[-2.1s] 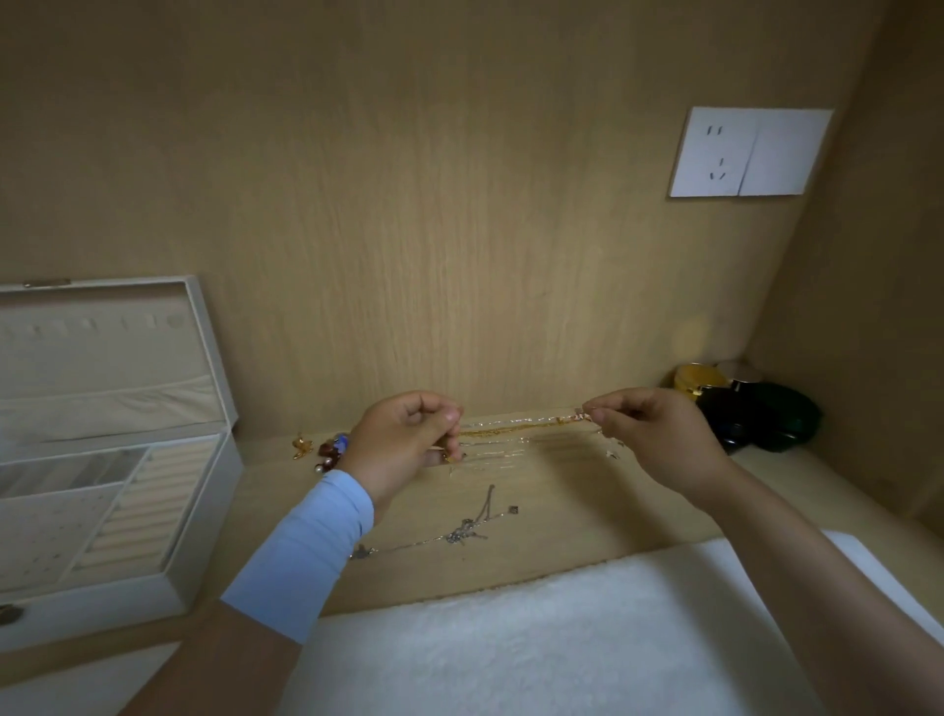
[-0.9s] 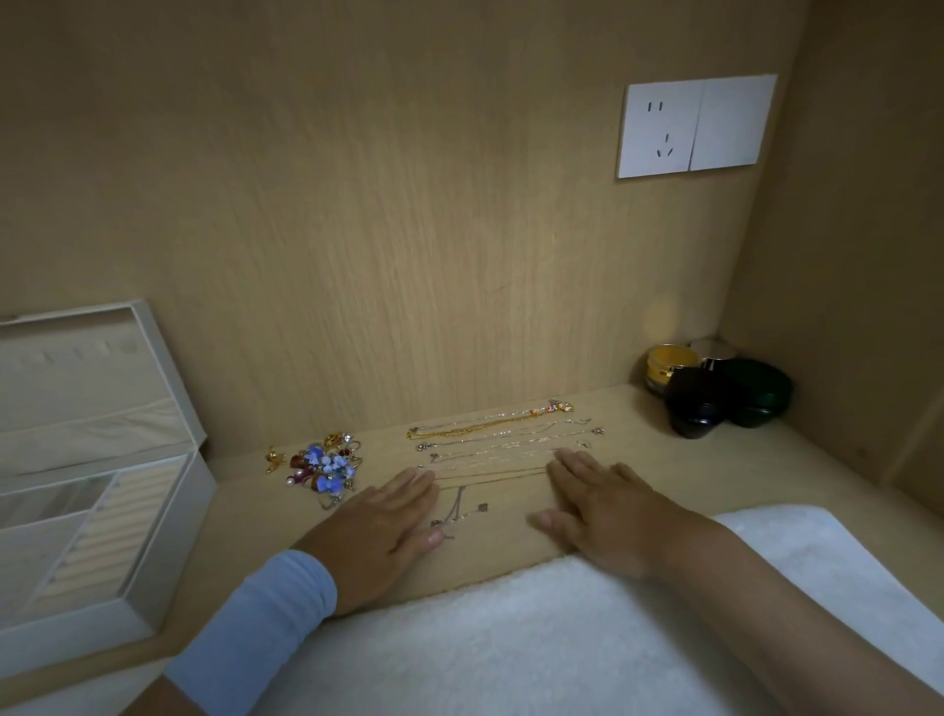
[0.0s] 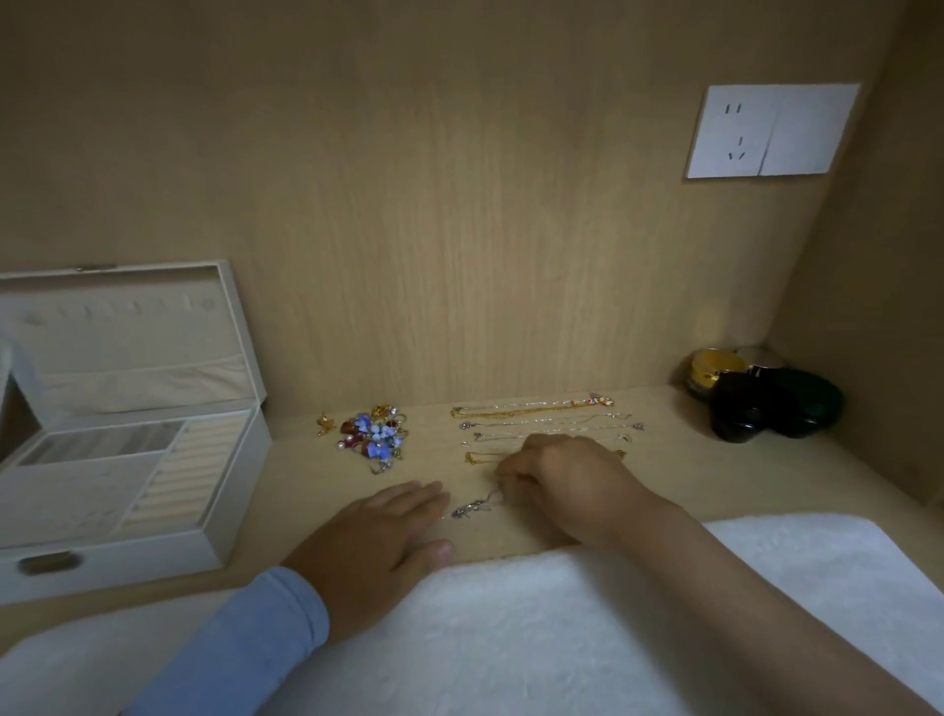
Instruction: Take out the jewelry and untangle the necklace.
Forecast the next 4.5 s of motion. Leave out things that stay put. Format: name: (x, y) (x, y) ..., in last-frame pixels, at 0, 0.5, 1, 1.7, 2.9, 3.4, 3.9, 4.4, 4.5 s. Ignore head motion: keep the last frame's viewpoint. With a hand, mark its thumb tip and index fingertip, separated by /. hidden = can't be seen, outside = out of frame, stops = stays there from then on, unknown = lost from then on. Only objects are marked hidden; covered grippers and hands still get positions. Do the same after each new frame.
thin bright silver necklace: (479, 505) (466, 508) (452, 504) (470, 460) stops
dark silver pendant necklace: (460, 512) (425, 515) (413, 514) (412, 490) (467, 463) stops
left hand: (445, 550)/(455, 483) (410, 579)/(407, 494) (400, 572)/(389, 493) (407, 567)/(374, 491) (451, 471)/(460, 464) (457, 477)/(463, 457) (467, 455)/(474, 467) stops
right hand: (514, 477)/(494, 475) (551, 487)/(550, 492) (527, 479)/(536, 486) (571, 408)/(569, 425) (476, 461)/(468, 469) (473, 461)/(468, 474) (485, 445)/(479, 457) (478, 449)/(466, 457) (481, 456)/(471, 458)

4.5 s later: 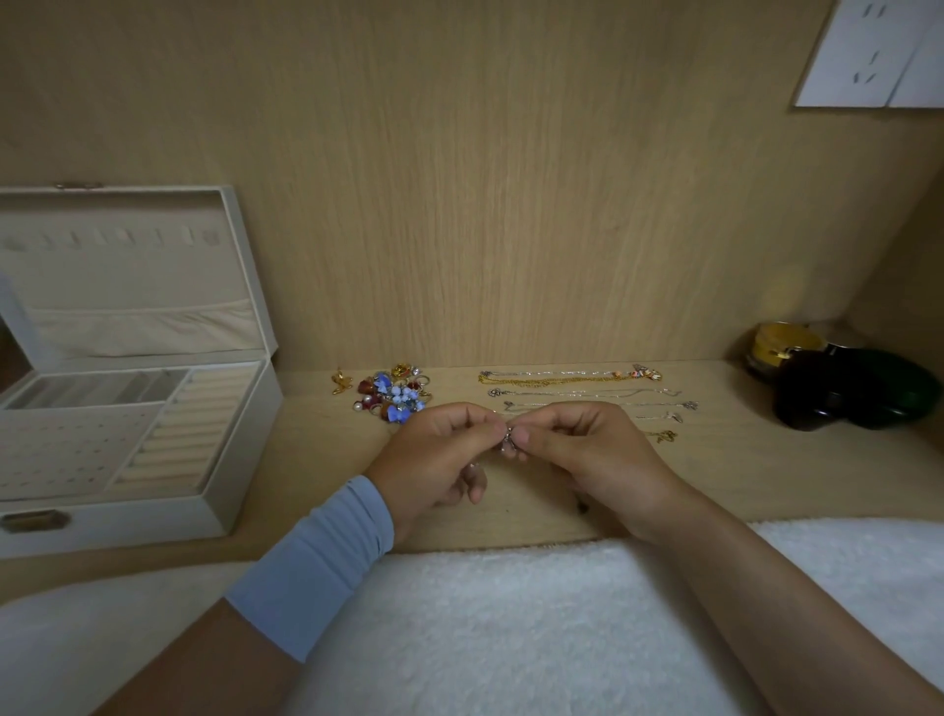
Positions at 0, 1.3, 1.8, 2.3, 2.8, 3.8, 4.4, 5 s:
thin bright silver necklace: (510, 435) (532, 435) (537, 458) outside outside outside outside (615, 377)
dark silver pendant necklace: (504, 438) (523, 438) (515, 444) (470, 694) outside stops
left hand: (502, 425)/(509, 438) (523, 457)/(520, 433) (513, 436)/(505, 435) outside (470, 689)/(471, 675) (531, 567)/(534, 586) (513, 498)/(531, 523) (513, 261)/(530, 275)
right hand: (520, 431)/(507, 432) (524, 420)/(522, 442) (524, 444)/(520, 466) (549, 663)/(568, 677) (570, 674)/(565, 695) (569, 549)/(575, 573) (546, 478)/(618, 539) (592, 426)/(581, 434)

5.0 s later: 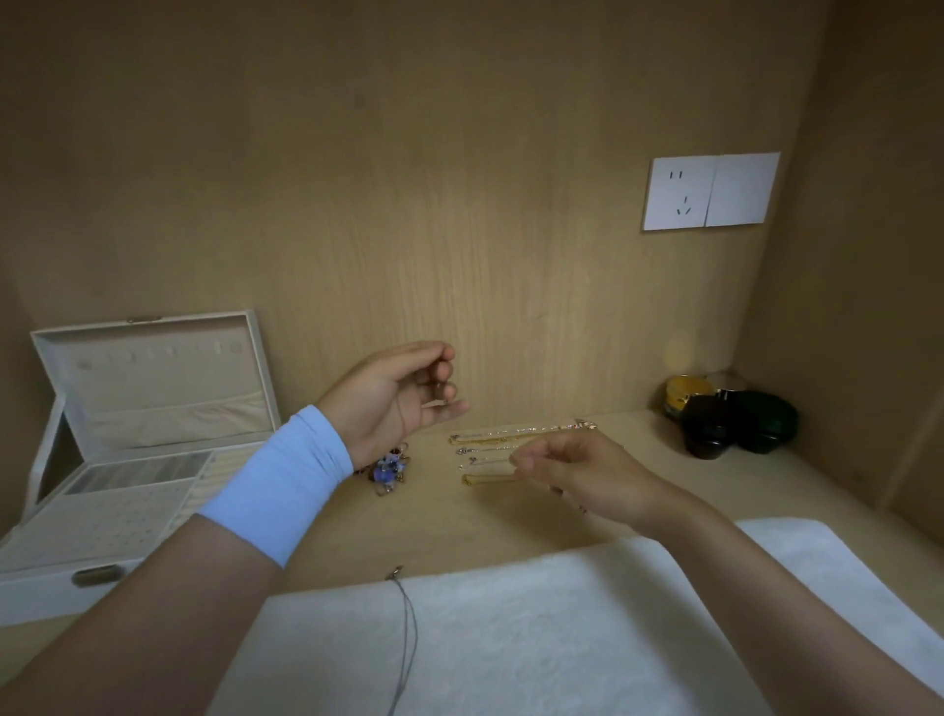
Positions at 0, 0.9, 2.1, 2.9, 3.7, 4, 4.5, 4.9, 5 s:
thin bright silver necklace: (487, 413) (545, 499) (527, 492) stops
dark silver pendant necklace: (407, 638) (407, 638) (405, 674) (386, 617) (446, 485) (476, 463) (534, 466) (539, 514) (541, 515)
left hand: (447, 352)/(457, 360) (459, 487)/(467, 500) (407, 603)/(419, 599) (365, 609)/(371, 621) (418, 467)/(426, 494) (450, 392)/(457, 421) (458, 436)/(463, 462) (470, 500)/(460, 519) (472, 491)/(469, 497)
right hand: (519, 460)/(512, 467) (620, 485)/(624, 495) (420, 599)/(453, 614) (405, 610)/(401, 618) (463, 466)/(468, 475) (501, 502)/(495, 517) (609, 475)/(598, 487) (611, 491)/(608, 498) (610, 490)/(605, 486)

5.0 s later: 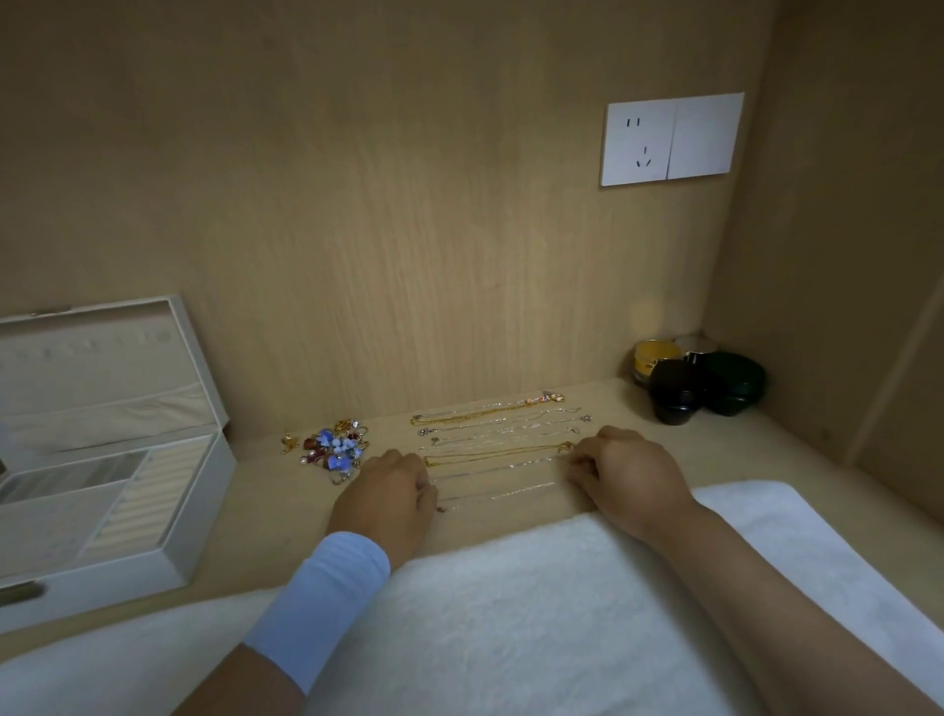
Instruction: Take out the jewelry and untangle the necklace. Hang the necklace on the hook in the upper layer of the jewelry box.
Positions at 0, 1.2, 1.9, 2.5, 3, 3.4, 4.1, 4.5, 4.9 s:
white jewelry box: (93, 461) (93, 461) (137, 464) (187, 463) stops
dark silver pendant necklace: (501, 495) (490, 497) (490, 497) (490, 497) (427, 502) (444, 497) (355, 445) (242, 367) (220, 336)
left hand: (428, 475)/(425, 481) (129, 524)/(117, 467) (155, 561)/(158, 515) (240, 533)/(238, 507) (414, 483)/(426, 480) (441, 479)/(442, 487) (358, 395)/(364, 406) (253, 358)/(268, 371) (228, 325)/(233, 341)
right hand: (573, 464)/(569, 460) (145, 569)/(156, 491) (199, 568)/(211, 539) (281, 565)/(289, 538) (445, 497)/(437, 494) (450, 495)/(447, 493) (373, 389)/(375, 407) (287, 346)/(291, 363) (262, 318)/(261, 325)

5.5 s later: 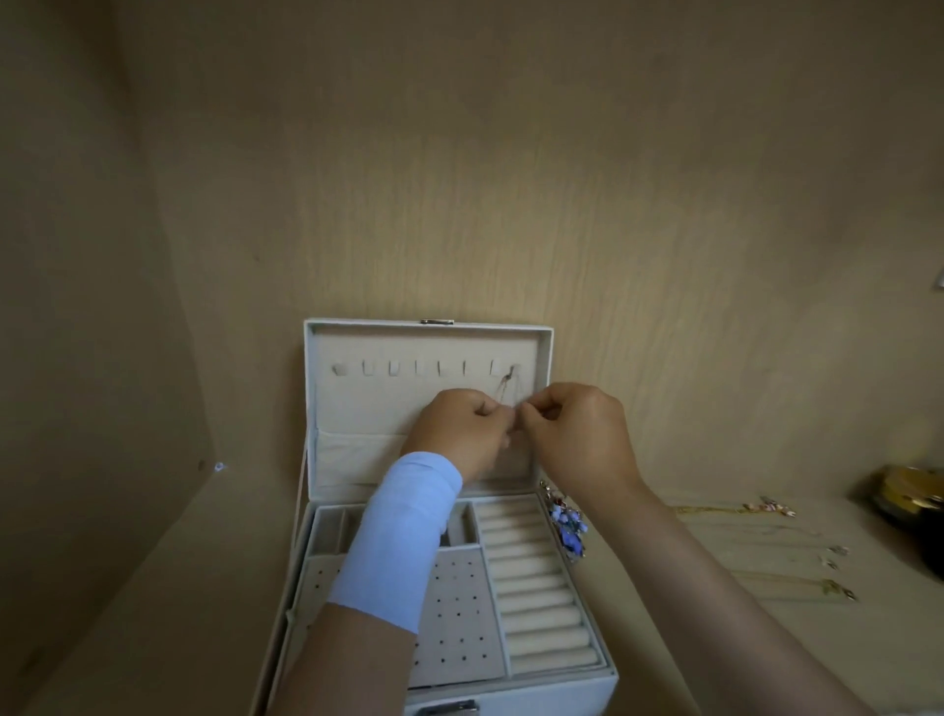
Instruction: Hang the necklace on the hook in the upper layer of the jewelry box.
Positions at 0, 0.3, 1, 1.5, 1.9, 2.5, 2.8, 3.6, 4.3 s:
thin bright silver necklace: (862, 682) (862, 682) (862, 682) (862, 682) (862, 682) (862, 682) (862, 682) (794, 625) (793, 622)
dark silver pendant necklace: (507, 393) (513, 404) (533, 405) (525, 404) (523, 391) (519, 390) (512, 385) (514, 394) (514, 394)
left hand: (504, 411)/(504, 442) (518, 427)/(531, 446) (528, 432)/(528, 443) (498, 421)/(504, 410) (512, 447)/(495, 431) (499, 460)/(498, 444) (494, 449)/(495, 433) (687, 580)/(695, 579) (682, 557)/(674, 577)
right hand: (531, 408)/(521, 420) (506, 460)/(493, 471) (541, 403)/(542, 425) (516, 431)/(520, 451) (531, 397)/(523, 394) (521, 450)/(493, 440) (515, 434)/(489, 435) (710, 605)/(696, 592) (684, 596)/(686, 587)

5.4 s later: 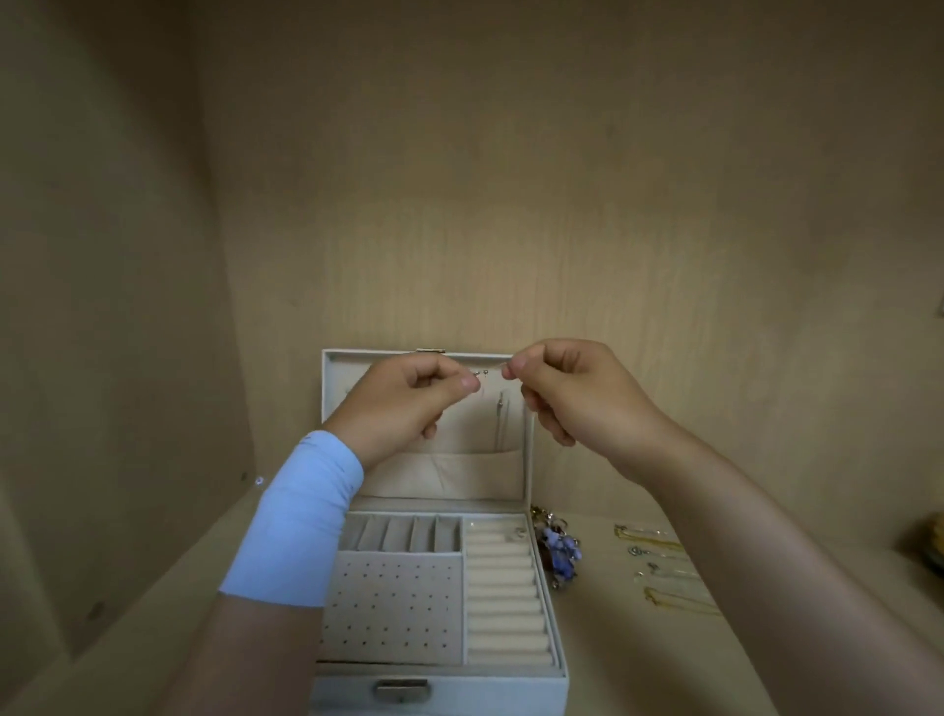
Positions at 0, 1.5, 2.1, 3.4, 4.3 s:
thin bright silver necklace: (485, 406) (477, 425) (482, 419) (478, 427) (492, 425)
left hand: (473, 379)/(477, 389) (472, 460)/(475, 475) (497, 435)/(501, 442) (466, 471)/(464, 463) (654, 566)/(654, 563)
right hand: (521, 358)/(506, 380) (475, 425)/(471, 449) (476, 484)/(487, 497) (482, 438)/(472, 434) (689, 574)/(679, 580)

